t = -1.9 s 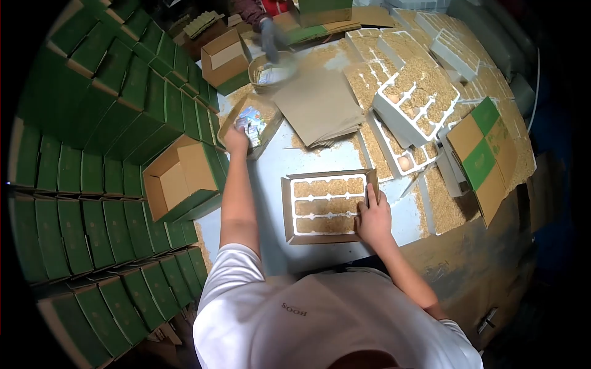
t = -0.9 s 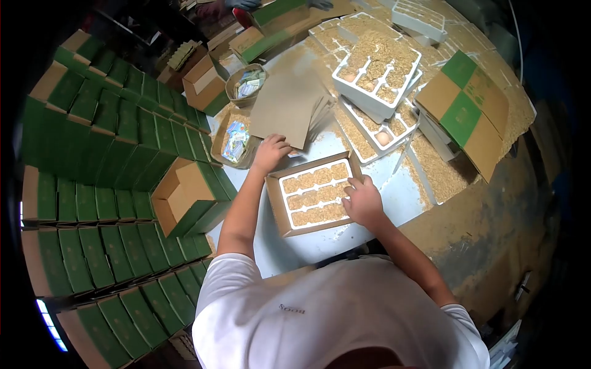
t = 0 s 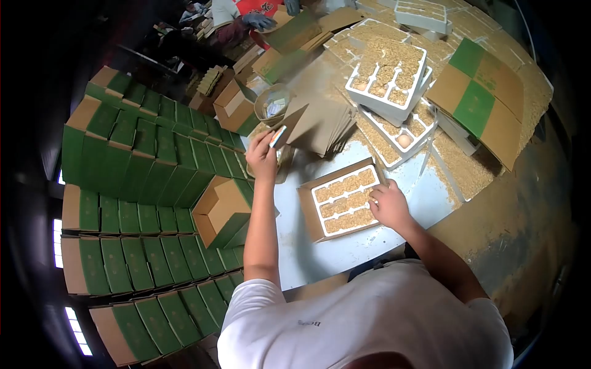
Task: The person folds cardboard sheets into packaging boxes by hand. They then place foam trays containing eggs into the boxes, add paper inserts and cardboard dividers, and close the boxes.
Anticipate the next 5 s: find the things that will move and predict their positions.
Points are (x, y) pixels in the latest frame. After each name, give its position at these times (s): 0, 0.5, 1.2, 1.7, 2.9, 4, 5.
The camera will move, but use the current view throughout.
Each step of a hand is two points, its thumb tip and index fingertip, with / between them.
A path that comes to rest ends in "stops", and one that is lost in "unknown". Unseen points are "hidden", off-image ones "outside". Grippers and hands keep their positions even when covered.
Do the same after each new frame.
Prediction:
green and brown cardboard box: (343, 199) (343, 199) (349, 197) (347, 197) (342, 202) (346, 197) (359, 206)
small printed paper insert: (277, 137) (292, 216) (306, 231) (323, 234) hidden hidden hidden
brown cardboard divider sheet: (289, 126) (307, 185) (312, 212) (324, 204) (340, 202) (339, 202) (362, 206)
left hand: (273, 144)/(273, 135) (295, 218)/(277, 215) (310, 235)/(299, 233) (321, 236)/(318, 225) (373, 219)/(368, 202) (320, 208)/(320, 203) (330, 216)/(319, 209)
right hand: (373, 201)/(374, 197) (379, 194)/(373, 189) (383, 205)/(380, 198) (377, 207)/(377, 202) (376, 196)/(370, 184) (362, 198)/(371, 176) (376, 197)/(377, 179)

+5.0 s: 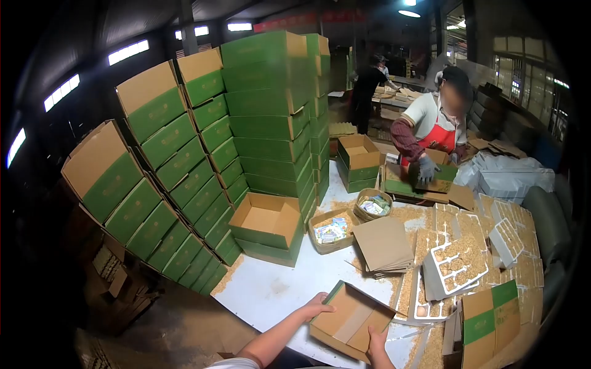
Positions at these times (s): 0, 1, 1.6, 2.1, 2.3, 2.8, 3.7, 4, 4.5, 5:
green and brown cardboard box: (352, 321) (308, 200) (289, 208) (287, 212) (281, 214) (260, 211) (263, 213) (258, 208) stops
brown cardboard divider sheet: (352, 323) (307, 195) (277, 211) (279, 210) (267, 209) (247, 206) hidden hidden hidden hidden
left hand: (334, 309)/(329, 297) (251, 226)/(251, 225) (242, 208)/(252, 215) (249, 186)/(258, 196) (247, 187)/(258, 196) (227, 201)/(224, 198) (244, 207)/(235, 216) (261, 204)/(252, 195) (476, 317)/(482, 295) (484, 305)/(468, 298)
right hand: (369, 327)/(381, 317) (318, 212)/(310, 216) (299, 212)/(298, 216) (300, 217)/(304, 216) (294, 215)/(297, 220) (286, 213)/(282, 214) outside outside (477, 357)/(482, 356) (496, 358)/(506, 349)

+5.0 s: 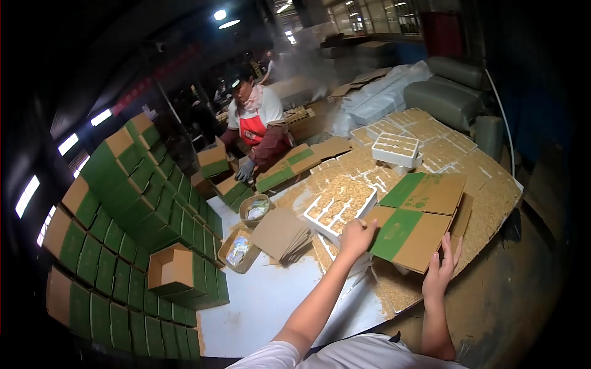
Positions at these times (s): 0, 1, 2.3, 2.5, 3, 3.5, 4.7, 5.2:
green and brown cardboard box: (417, 217) (224, 280) (280, 298) (286, 297) (288, 302) (280, 301) (270, 295) (287, 317)
left hand: (376, 223)/(359, 227) (253, 302)/(271, 301) (248, 305)/(243, 306) (253, 298)/(248, 298) (283, 304)/(288, 295) (265, 294)/(255, 282) (258, 326)/(237, 312) (256, 333)/(262, 329)
right hand: (434, 254)/(444, 237) (218, 325)/(209, 323) (279, 331)/(282, 323) (286, 301)/(284, 286) (298, 327)/(302, 305) (291, 315)/(292, 295) (289, 285)/(292, 282) (311, 324)/(314, 313)

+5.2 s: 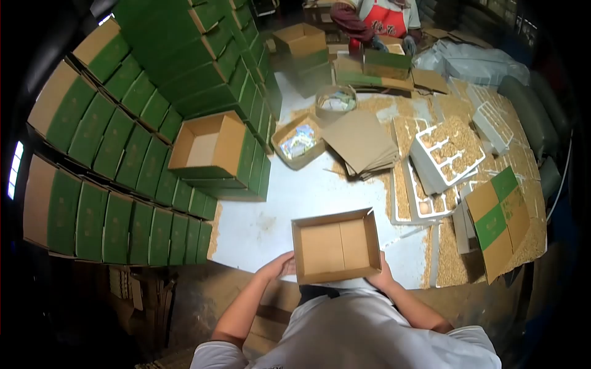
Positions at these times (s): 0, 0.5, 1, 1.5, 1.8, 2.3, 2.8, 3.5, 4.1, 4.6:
green and brown cardboard box: (336, 246) (342, 238) (341, 238) (340, 226) (349, 220) (356, 220) (351, 226) (352, 226) (351, 226) (359, 225)
white foam egg tray: (448, 151) (448, 151) (451, 169) (452, 177) (449, 184) (399, 188) (376, 202) (367, 205) (368, 205) (365, 211)
left hand: (299, 259)/(306, 253) (309, 243)/(307, 219) (307, 241)/(304, 220) (304, 225)/(305, 207) (313, 213)/(315, 193) (333, 196)/(330, 185) (329, 188)/(332, 185) (331, 189)/(334, 183) (327, 189)/(330, 187) (325, 204)/(323, 192)
right hand: (363, 266)/(371, 253) (439, 198)/(424, 201) (464, 201)/(452, 195) (462, 216)/(455, 209) (459, 222)/(455, 213) (439, 213)/(430, 200) (420, 201)/(408, 194) (415, 187)/(399, 189) (411, 184)/(396, 190) (404, 181)/(393, 184)

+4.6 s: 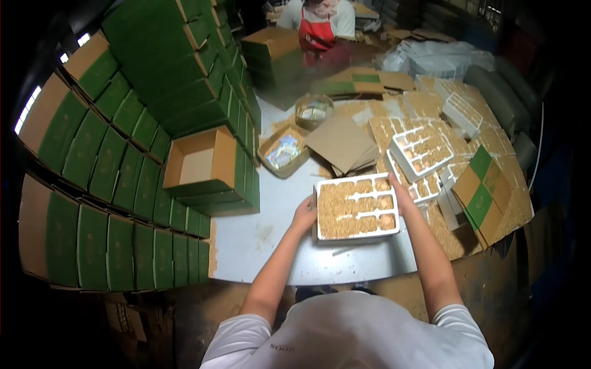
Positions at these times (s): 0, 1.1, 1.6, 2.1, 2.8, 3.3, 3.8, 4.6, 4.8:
white foam egg tray: (357, 207) (350, 214) (350, 218) (352, 230) (352, 230) (352, 230) (352, 230) hidden hidden
small printed paper insert: hidden hidden hidden hidden (285, 164) (352, 225) hidden hidden hidden
brown cardboard divider sheet: (341, 144) (341, 144) (341, 144) (341, 144) (340, 144) (339, 142) (373, 196) (346, 229) (349, 229)
left hand: (322, 204)/(318, 194) (314, 211)/(313, 198) (319, 208)/(317, 201) (300, 187)/(294, 179) (285, 166)/(281, 161) (342, 219)/(334, 202) (287, 274)/(283, 266) (331, 227)/(314, 213) (326, 223)/(316, 216)
right hand: (390, 173)/(380, 177) (335, 232)/(329, 215) (327, 228)/(325, 219) (385, 223)/(384, 218) (350, 166)/(345, 155) (351, 166)/(347, 159) (409, 168)/(409, 172) (359, 245)/(370, 214) (370, 229)/(373, 212)

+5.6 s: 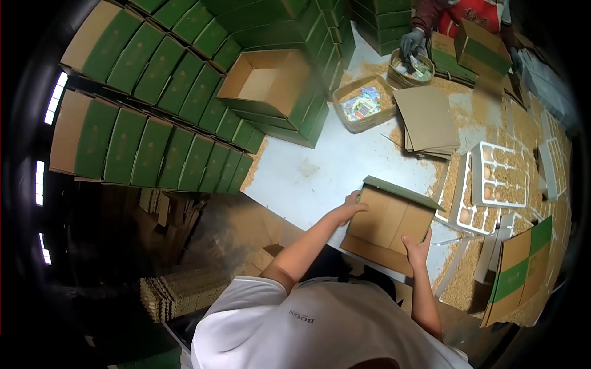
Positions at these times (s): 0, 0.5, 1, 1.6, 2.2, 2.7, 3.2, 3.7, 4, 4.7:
green and brown cardboard box: (390, 226) (360, 209) (278, 62) (268, 65) (249, 68) (258, 70) stops
brown cardboard divider sheet: (379, 220) (350, 201) (312, 60) (263, 48) (248, 67) (252, 68) hidden hidden hidden hidden
green and brown cardboard box: (519, 269) (519, 269) (519, 269) (519, 269) (519, 269) (519, 269) (519, 269) (523, 281) (526, 280) (502, 198)
left hand: (368, 206)/(363, 193) (332, 186)/(339, 172) (211, 57)/(231, 61) (221, 103)/(223, 100) (213, 92)/(207, 93) (225, 105)/(236, 104) (214, 97)/(223, 98) (458, 249)/(466, 229) (517, 267)/(521, 241) (474, 228)/(465, 228)
right hand: (404, 236)/(422, 222) (393, 227)/(403, 214) (320, 75)/(306, 74) (287, 64)/(277, 73) (282, 62)/(294, 67) (340, 147)/(335, 145) (425, 341)/(426, 336) (504, 310)/(505, 308) (501, 310)/(503, 317) (475, 347)/(511, 315)

